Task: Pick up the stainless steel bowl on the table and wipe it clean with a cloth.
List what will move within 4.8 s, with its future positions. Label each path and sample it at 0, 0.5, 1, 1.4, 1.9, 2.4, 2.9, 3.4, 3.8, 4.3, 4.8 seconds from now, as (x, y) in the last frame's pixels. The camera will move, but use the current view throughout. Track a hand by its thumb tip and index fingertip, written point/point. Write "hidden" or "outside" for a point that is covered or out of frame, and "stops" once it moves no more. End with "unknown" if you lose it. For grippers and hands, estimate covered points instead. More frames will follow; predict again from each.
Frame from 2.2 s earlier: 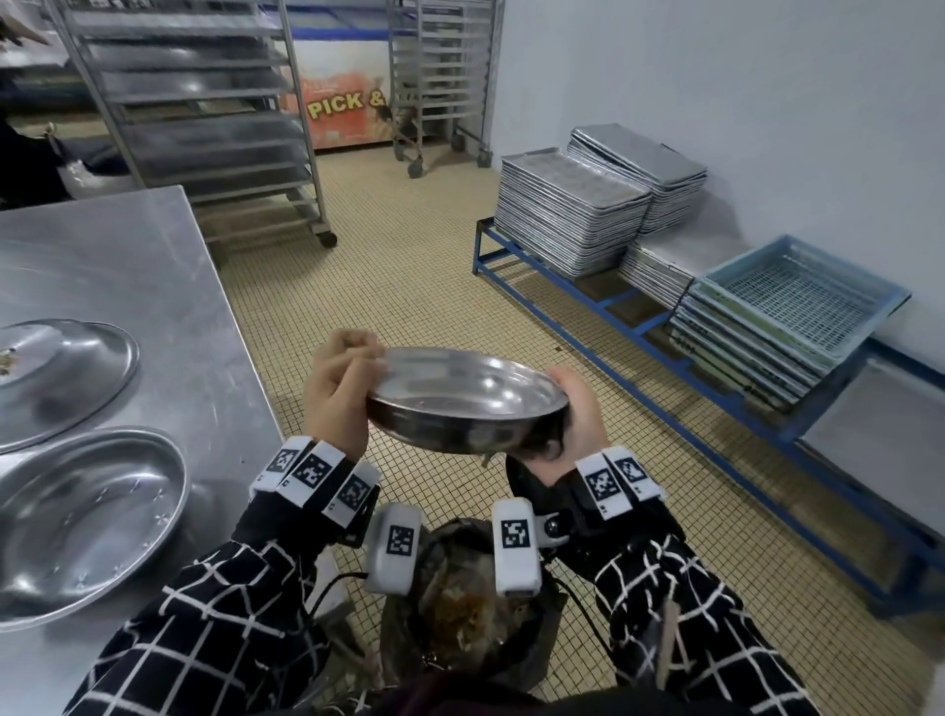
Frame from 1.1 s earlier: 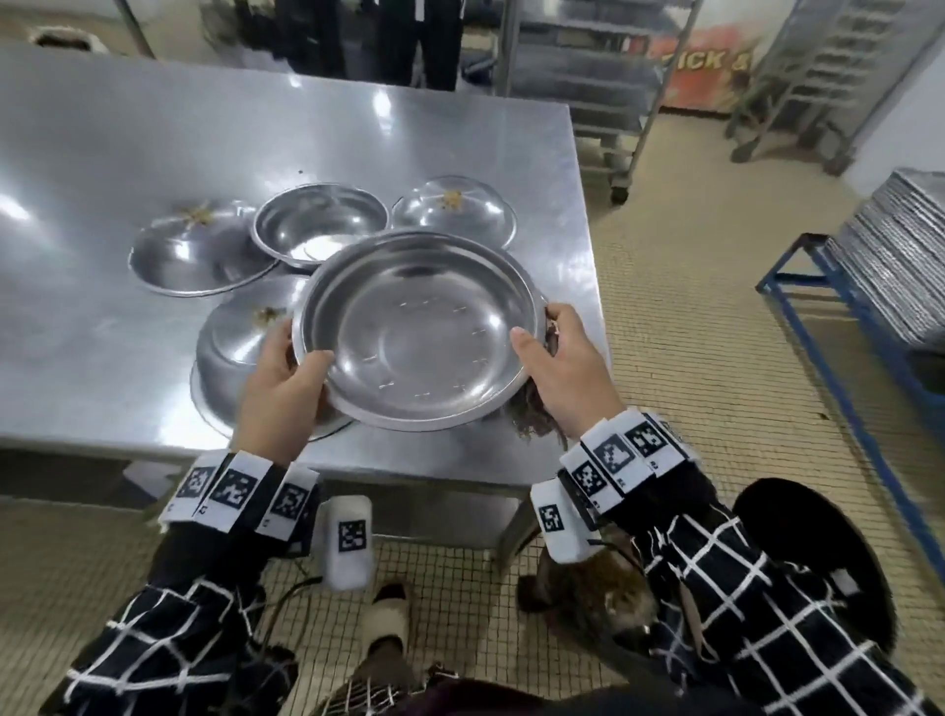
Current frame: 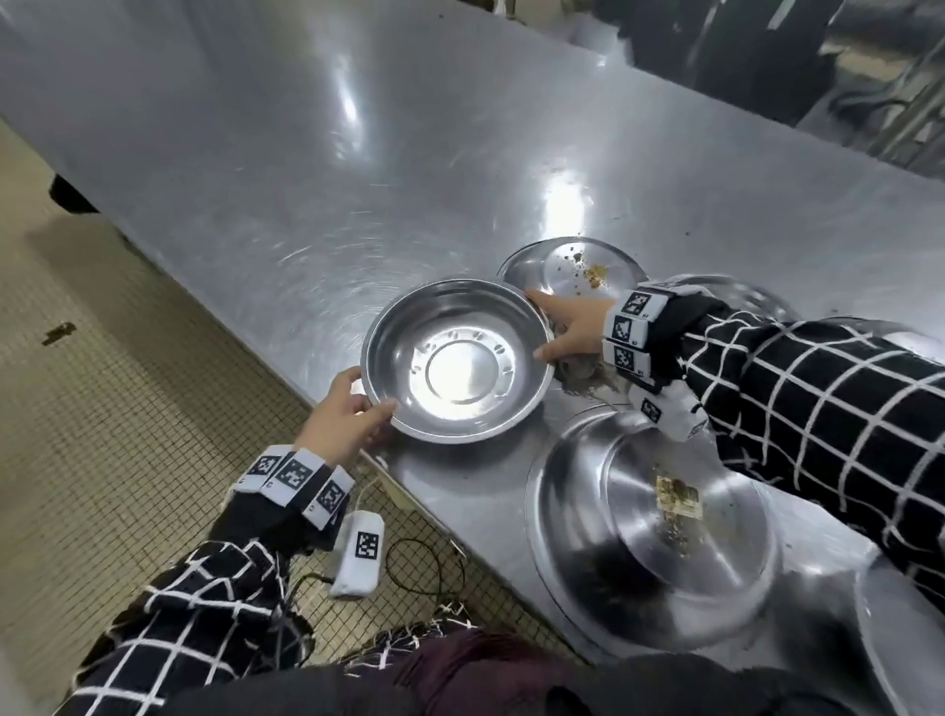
stainless steel bowl: (458, 362) (454, 360) (478, 355) (478, 355) (478, 355) (478, 355) (478, 355) (478, 355) (478, 355) hidden hidden
stainless steel bowl with round sticker: (573, 275) (573, 275) (571, 305) (562, 296) (550, 269) (537, 229) (623, 211) outside outside outside outside
grey cloth: (579, 371) (569, 319) (633, 259) (618, 257) (616, 239) (621, 225) (749, 178) outside outside hidden outside
left hand: (393, 403)/(368, 370) (404, 368)/(373, 325) (531, 280)/(502, 250) (522, 281)/(490, 277) (519, 245)/(486, 258) (507, 174)/(471, 200) (562, 141)/(556, 173) outside/(906, 336) outside outside outside
right hand: (511, 364)/(517, 286) (555, 326)/(549, 278) (637, 268)/(642, 261) (602, 284)/(607, 250) (597, 250)/(613, 251) (621, 202)/(618, 191) (761, 160)/(744, 158) outside unknown

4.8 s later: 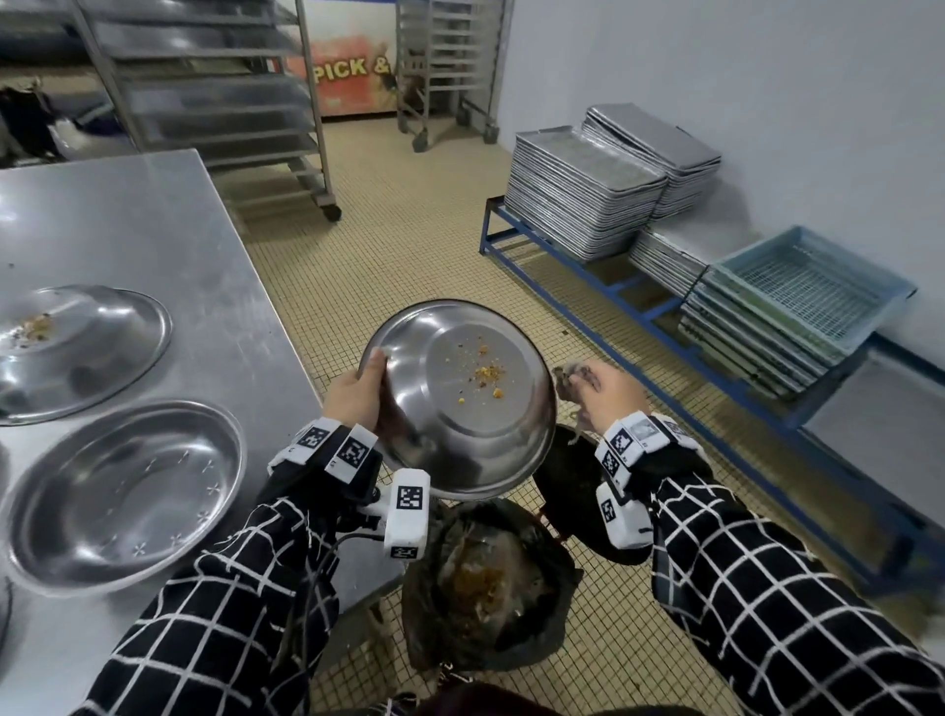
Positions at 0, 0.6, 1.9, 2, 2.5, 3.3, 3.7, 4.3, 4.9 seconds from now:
stainless steel bowl with round sticker: (459, 399) (421, 397) (475, 364) (488, 357) (464, 342) (474, 347) (485, 361) (506, 422) (506, 397)
grey cloth: (570, 381) (449, 347) (512, 370) (528, 356) (508, 353) (514, 357) (530, 318) (523, 367) (540, 361)
left hand: (378, 343)/(384, 382) (338, 375)/(357, 385) (414, 352)/(434, 357) (418, 341)/(435, 343) (393, 337)/(421, 337) (405, 339)/(432, 339) (412, 346)/(438, 350) (475, 364)/(474, 397) (464, 350)/(463, 386)
right hand: (574, 374)/(566, 369) (460, 359)/(439, 336) (529, 374)/(520, 342) (511, 371)/(506, 328) (506, 360)/(516, 320) (496, 368)/(504, 320) (538, 320)/(535, 297) (521, 375)/(514, 355) (526, 386)/(532, 343)

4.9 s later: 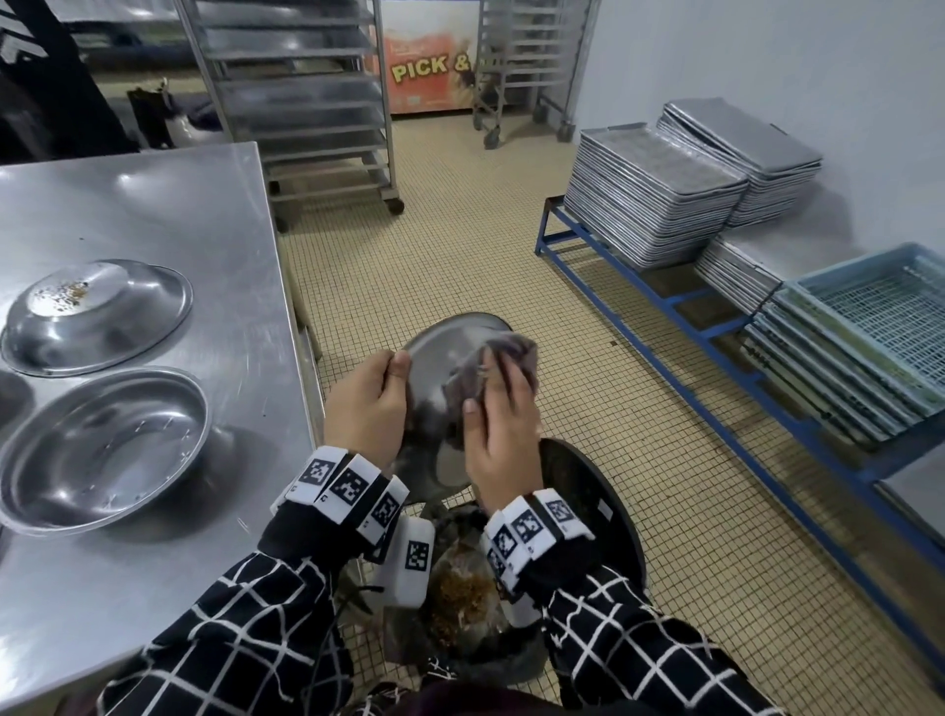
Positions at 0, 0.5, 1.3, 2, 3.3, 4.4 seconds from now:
stainless steel bowl with round sticker: (446, 406) (462, 408) (469, 449) (464, 420) (463, 417) (469, 428)
grey cloth: (492, 372) (536, 359) (498, 369) (532, 379) (521, 349) (504, 352)
left hand: (403, 351)/(402, 389) (398, 353)/(403, 392) (434, 387)/(434, 405) (406, 362)/(402, 401) (406, 356)/(405, 399) (429, 360)/(428, 391)
right hand: (471, 397)/(487, 351) (542, 367)/(548, 348) (504, 372)/(503, 370) (541, 374)/(535, 378) (530, 360)/(526, 356) (501, 364)/(504, 344)

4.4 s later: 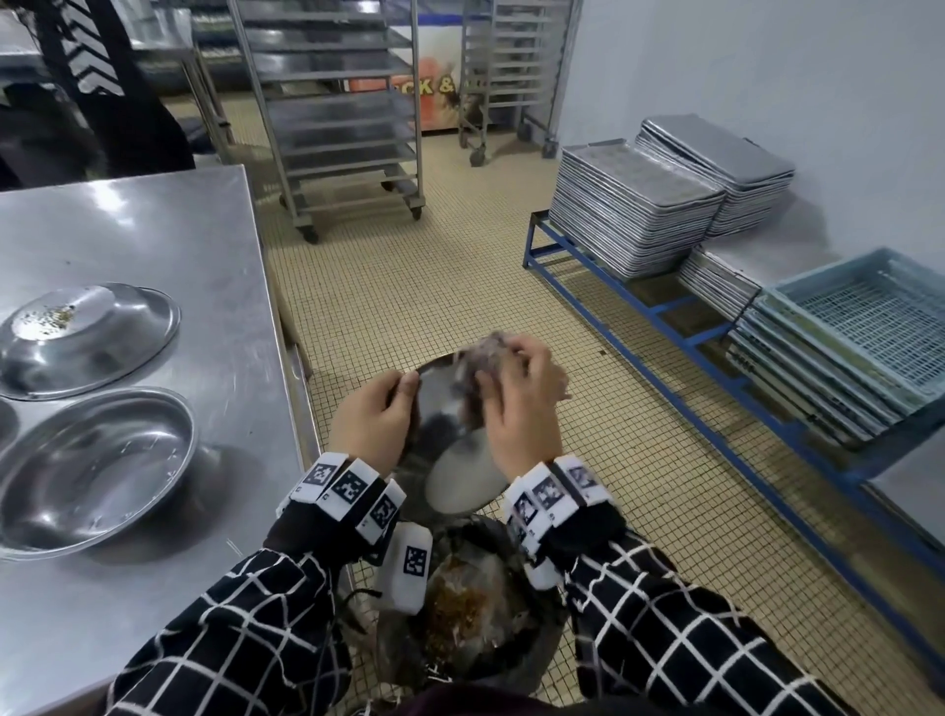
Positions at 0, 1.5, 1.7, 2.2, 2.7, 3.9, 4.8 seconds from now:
stainless steel bowl with round sticker: (452, 437) (436, 421) (460, 402) (477, 415) (454, 443) (446, 369) (454, 392)
grey cloth: (484, 362) (494, 350) (535, 344) (576, 366) (488, 347) (540, 343) (556, 363)
left hand: (411, 372)/(411, 402) (408, 354)/(412, 387) (390, 349)/(401, 385) (387, 388)/(397, 371) (410, 377)/(406, 410) (370, 327)/(378, 362) (369, 340)/(383, 361)
right hand: (481, 374)/(484, 354) (470, 372)/(481, 344) (542, 359)/(547, 344) (582, 367)/(568, 363) (496, 357)/(500, 343) (535, 359)/(525, 350) (566, 354)/(543, 354)

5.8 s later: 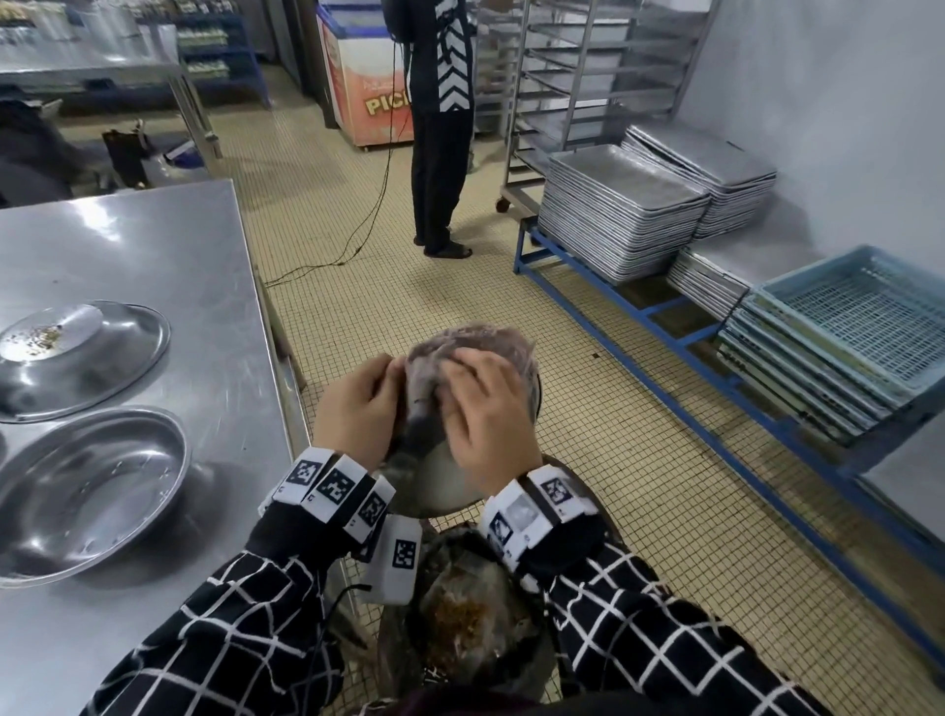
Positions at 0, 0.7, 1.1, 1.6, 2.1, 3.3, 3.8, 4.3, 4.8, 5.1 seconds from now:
stainless steel bowl with round sticker: (440, 440) (433, 405) (445, 410) (433, 402) (449, 405) (434, 334) (456, 402) (443, 384) (460, 337) (461, 306)
grey cloth: (465, 359) (449, 367) (504, 349) (485, 333) (533, 435) (522, 463) (474, 343) (452, 456) (473, 379) (410, 392)
left hand: (400, 359)/(404, 387) (378, 348)/(390, 381) (379, 349)/(394, 384) (390, 343)/(408, 374) (357, 354)/(369, 413) (368, 364)/(370, 348) (394, 380)/(403, 384) (382, 368)/(389, 351) (394, 337)/(402, 323) (393, 318)/(400, 323)
right hand: (448, 387)/(447, 360) (444, 394)/(446, 367) (512, 361)/(503, 357) (442, 362)/(445, 333) (570, 374)/(518, 398) (533, 401)/(521, 417) (486, 365)/(478, 340) (464, 455)/(449, 443) (482, 395)/(474, 368) (419, 415)/(411, 372)

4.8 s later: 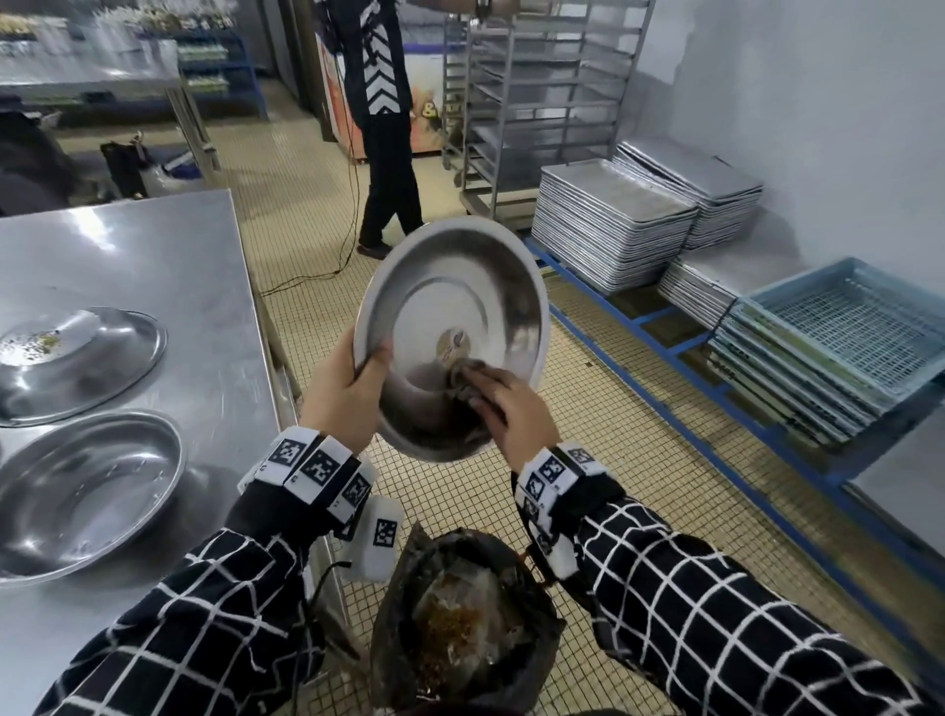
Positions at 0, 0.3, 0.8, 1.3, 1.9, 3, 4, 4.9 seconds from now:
stainless steel bowl with round sticker: (450, 338) (450, 309) (422, 302) (428, 355) (442, 360) (446, 384) (403, 354) (375, 325)
grey cloth: (464, 381) (401, 392) (401, 388) (519, 349) (561, 364) (469, 440) (503, 366) (467, 391)
left hand: (386, 337)/(395, 325) (385, 319)/(392, 324) (358, 307)/(368, 307) (352, 348)/(368, 342) (384, 385)/(374, 359) (386, 398)/(394, 398) (326, 344)/(336, 358) (317, 356)/(318, 331)
right hand: (472, 397)/(465, 371) (410, 413)/(403, 373) (404, 419)/(399, 381) (499, 384)/(522, 346) (541, 361)/(553, 367) (473, 469)/(461, 431) (492, 346)/(510, 351) (446, 396)/(452, 374)

